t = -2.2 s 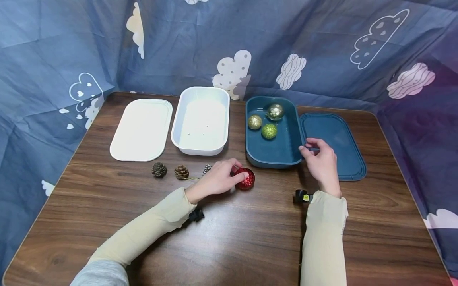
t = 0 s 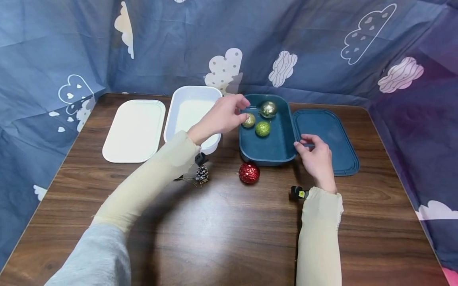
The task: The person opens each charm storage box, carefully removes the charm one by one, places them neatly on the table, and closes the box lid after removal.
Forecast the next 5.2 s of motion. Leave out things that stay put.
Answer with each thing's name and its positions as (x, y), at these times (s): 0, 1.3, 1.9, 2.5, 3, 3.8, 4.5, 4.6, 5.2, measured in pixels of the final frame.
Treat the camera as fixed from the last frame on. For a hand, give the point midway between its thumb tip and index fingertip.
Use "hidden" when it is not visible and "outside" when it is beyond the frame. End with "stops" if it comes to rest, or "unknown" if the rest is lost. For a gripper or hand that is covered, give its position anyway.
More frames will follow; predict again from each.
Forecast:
gold glitter ornament ball: (248, 121) hidden hidden (254, 108) (249, 102) (244, 116) (247, 135) (249, 139) (263, 161)
left hand: (256, 112) (263, 120) (263, 121) (263, 105) (260, 100) (254, 113) (259, 137) (261, 142) (273, 163)

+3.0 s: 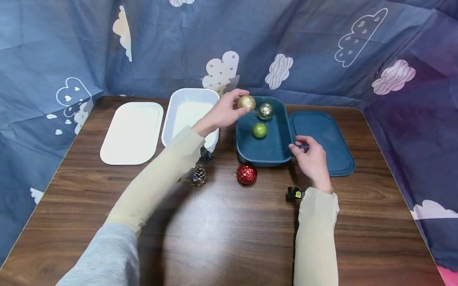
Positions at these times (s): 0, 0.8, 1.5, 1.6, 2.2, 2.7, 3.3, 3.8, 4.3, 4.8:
gold glitter ornament ball: (246, 104) (241, 117) (244, 136) (245, 140) (260, 162) (270, 170) (279, 179) stops
left hand: (256, 101) (250, 114) (255, 138) (257, 143) (270, 164) (279, 174) (288, 181) (287, 183) (288, 185) (291, 184)

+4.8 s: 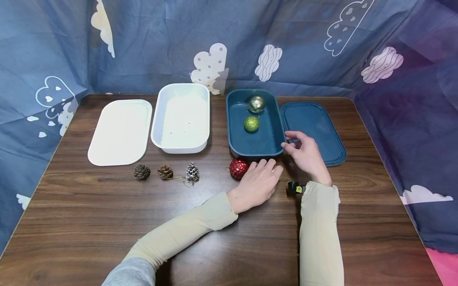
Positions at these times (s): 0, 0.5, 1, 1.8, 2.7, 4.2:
left hand: (284, 177) (284, 173) (245, 135) (238, 139) stops
right hand: (291, 137) (291, 138) (290, 138) (279, 120) (256, 120) (261, 116)

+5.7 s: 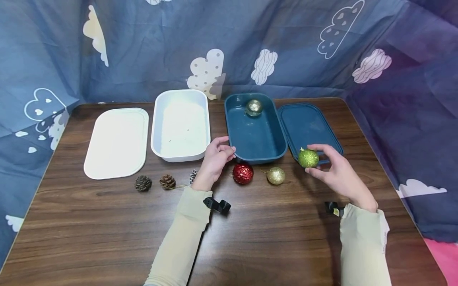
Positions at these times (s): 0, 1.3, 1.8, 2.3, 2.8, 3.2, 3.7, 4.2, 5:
green glitter ornament ball: (308, 159) (305, 177) (304, 177) stops
right hand: (315, 159) (312, 178) (310, 177) (309, 171) (312, 168) (317, 154) (305, 138) (288, 126) (262, 112)

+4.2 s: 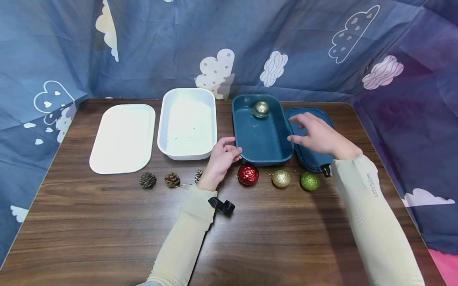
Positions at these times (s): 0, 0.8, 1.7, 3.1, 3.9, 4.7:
shiny gold ornament ball: (261, 110) (261, 110) (259, 111) (260, 128) (262, 133) (264, 131)
right hand: (296, 129) (270, 114) (263, 112) (265, 127) (268, 133) (270, 130)

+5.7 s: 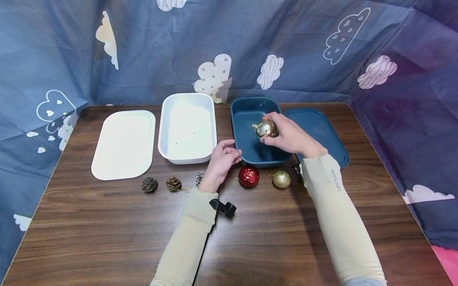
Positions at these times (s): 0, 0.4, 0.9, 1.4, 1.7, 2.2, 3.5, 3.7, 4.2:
shiny gold ornament ball: (267, 130) (269, 131) (280, 132) (298, 134) (310, 140) (324, 150) (343, 175) (343, 177) (341, 181)
right hand: (270, 129) (271, 130) (283, 130) (303, 132) (315, 138) (330, 148) (349, 173) (349, 174) (347, 178)

